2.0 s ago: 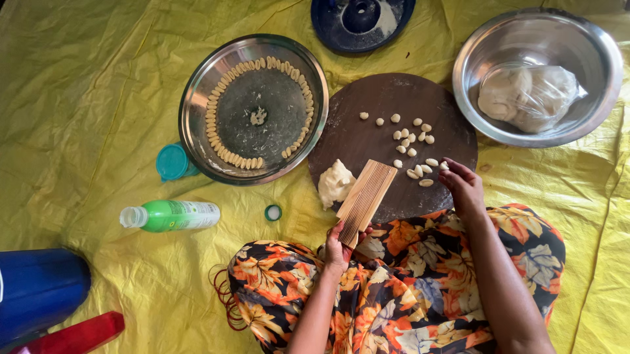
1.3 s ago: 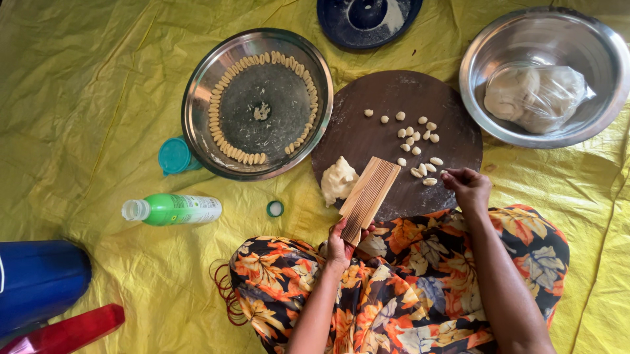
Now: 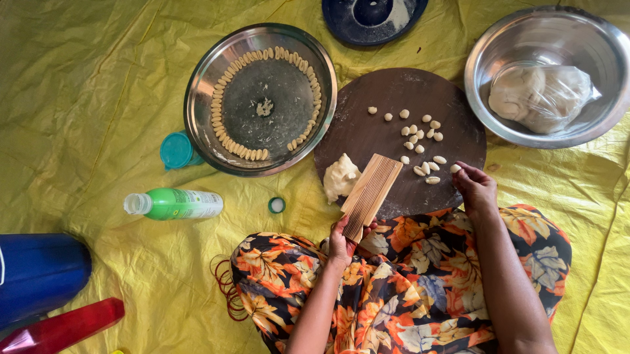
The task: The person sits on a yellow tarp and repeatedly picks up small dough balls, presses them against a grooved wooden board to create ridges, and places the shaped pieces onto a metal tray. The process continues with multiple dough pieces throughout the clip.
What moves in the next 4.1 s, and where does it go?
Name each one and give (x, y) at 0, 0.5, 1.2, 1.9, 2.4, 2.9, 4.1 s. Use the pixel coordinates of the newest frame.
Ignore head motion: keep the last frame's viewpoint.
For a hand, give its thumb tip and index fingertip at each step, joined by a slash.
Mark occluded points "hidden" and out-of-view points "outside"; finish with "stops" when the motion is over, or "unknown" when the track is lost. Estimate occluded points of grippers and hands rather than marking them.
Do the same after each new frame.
small dough piece: (456, 168) (462, 165) (443, 177) (371, 189) (365, 196) (369, 197) (374, 190)
left hand: (346, 213)/(365, 212) (346, 214)/(366, 212) (345, 216)/(364, 213) (354, 220)/(363, 219) (352, 221)/(360, 219) (350, 220)/(363, 217) (355, 222)/(362, 224)
right hand: (460, 172)/(459, 165) (467, 165)/(457, 159) (445, 178)/(443, 173) (373, 192)/(372, 181) (369, 196)/(365, 191) (364, 202)/(384, 199) (370, 185)/(391, 199)

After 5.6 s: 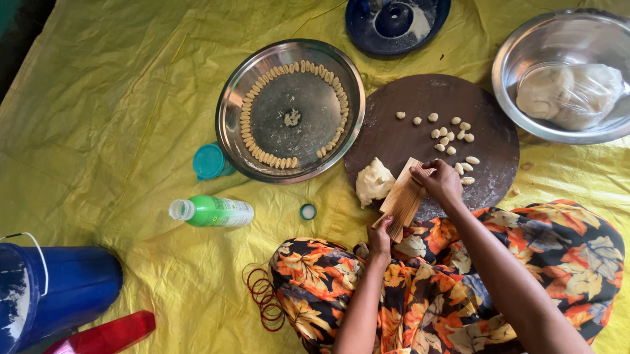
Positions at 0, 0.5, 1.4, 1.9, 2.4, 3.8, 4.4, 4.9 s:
grooved wooden board: (406, 197) (407, 197) (399, 189) stops
small dough piece: (427, 170) (434, 171) (428, 155) stops
small dough piece: hidden hidden (435, 160) (498, 157) (488, 166) (482, 165) stops
left hand: (388, 216)/(400, 216) (390, 216)/(401, 215) (382, 213)/(396, 211) (381, 214)/(396, 212) (379, 212)/(392, 211) stops
right hand: (413, 172)/(429, 169) (416, 179)/(436, 166) (437, 160)/(436, 149) (495, 158)/(489, 151) (485, 168)/(480, 157) (483, 163)/(480, 156) (483, 164)/(480, 154) (483, 165)/(481, 159)

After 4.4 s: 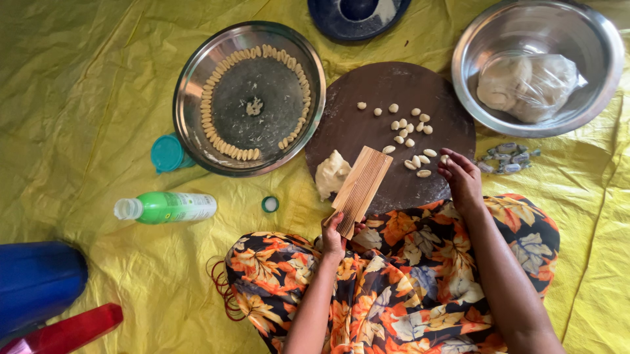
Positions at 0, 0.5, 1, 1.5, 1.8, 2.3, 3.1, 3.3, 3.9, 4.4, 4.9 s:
right hand: (446, 163)/(444, 152) (447, 164)/(446, 157) (448, 160)/(444, 157) (449, 162)/(446, 154) (448, 163)/(448, 154) (448, 166)/(449, 156) (449, 165)/(449, 165) (447, 167)/(448, 161) (450, 165)/(443, 158) (449, 168)/(448, 162) (449, 166)/(447, 160)

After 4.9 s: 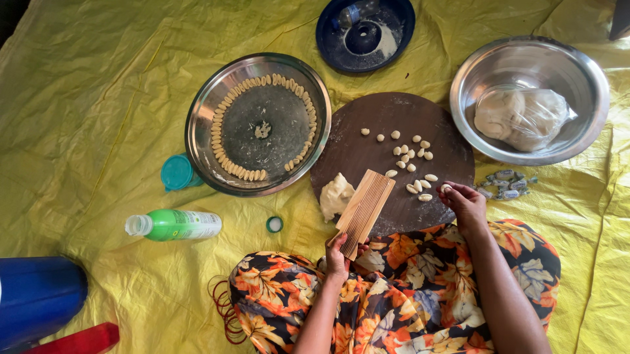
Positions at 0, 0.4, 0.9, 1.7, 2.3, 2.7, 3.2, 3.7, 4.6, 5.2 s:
small dough piece: (446, 188) (445, 187) (445, 189) (415, 179) (367, 211) (365, 212) (362, 211) (367, 211) (369, 203) (370, 196)
left hand: (344, 233)/(359, 231) (343, 233)/(359, 231) (343, 233)/(358, 231) (347, 236)/(356, 232) (350, 233)/(346, 234) (348, 232)/(352, 232) (349, 236)/(353, 235) (351, 238)/(354, 237) (347, 235)/(354, 235) (346, 227)/(346, 227)
right hand: (448, 189)/(446, 183) (452, 185)/(446, 183) (443, 190)/(440, 184) (411, 179)/(409, 176) (365, 211)/(370, 206) (359, 217)/(377, 208) (356, 212)/(379, 224) (362, 206)/(382, 220) (366, 196)/(379, 200) (368, 191)/(376, 189)

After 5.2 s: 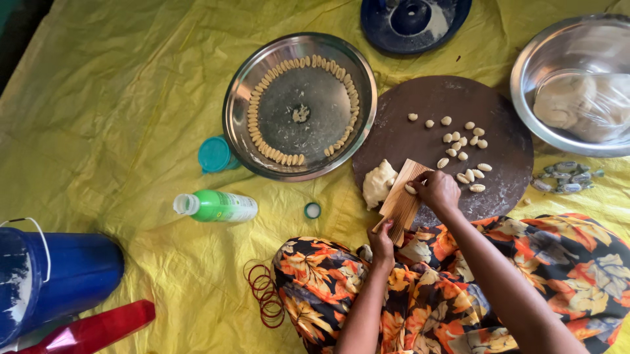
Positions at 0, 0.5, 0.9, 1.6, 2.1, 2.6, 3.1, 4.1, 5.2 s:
grooved wooden board: (405, 199) (408, 198) (407, 199) (410, 201) (415, 204) (412, 198) (426, 199) (412, 194) (411, 191)
small dough piece: (411, 189) (415, 191) (417, 191) (437, 178) (468, 168) (500, 156) (510, 161) stops
small dough piece: (463, 155) (463, 155) (463, 155) (463, 155) (463, 155) (501, 158) (544, 162) (542, 165) (524, 164)
left hand: (384, 220)/(383, 220) (389, 220)/(386, 219) (389, 219)/(385, 219) (392, 222)/(389, 221) (396, 223)/(409, 225) (393, 221)/(402, 220) (402, 222)/(415, 222) (392, 219)/(405, 216) (392, 216)/(404, 212)
right hand: (410, 183)/(418, 182) (422, 179)/(424, 184) (412, 196)/(428, 176) (427, 178)/(436, 172) (487, 165)/(488, 155) (497, 157)/(497, 147) (544, 161)/(539, 153) (541, 164)/(536, 157) (528, 166)/(526, 157)

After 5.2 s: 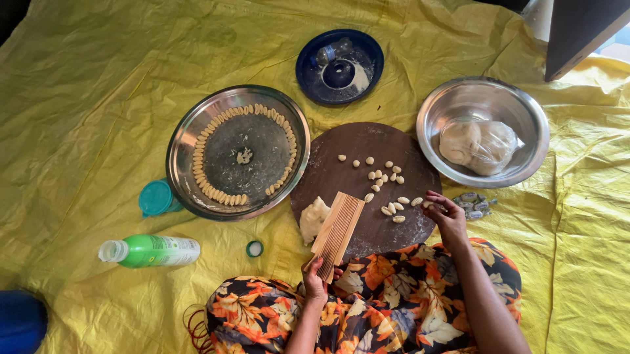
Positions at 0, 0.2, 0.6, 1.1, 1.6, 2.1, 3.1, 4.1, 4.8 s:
small dough piece: (369, 198) (369, 198) (369, 198) (369, 198) (369, 198) (369, 198) (385, 210) stops
small dough piece: (427, 205) (428, 203) (429, 205) (428, 207) (428, 204) (441, 201) hidden (424, 213) (422, 212)
right hand: (431, 206)/(429, 199) (433, 204)/(430, 197) (425, 208)/(427, 196) (429, 207)/(430, 202) (437, 202)/(431, 198) (446, 204)/(441, 193) (377, 219)/(384, 205) (428, 211)/(423, 206) (426, 214)/(423, 207)

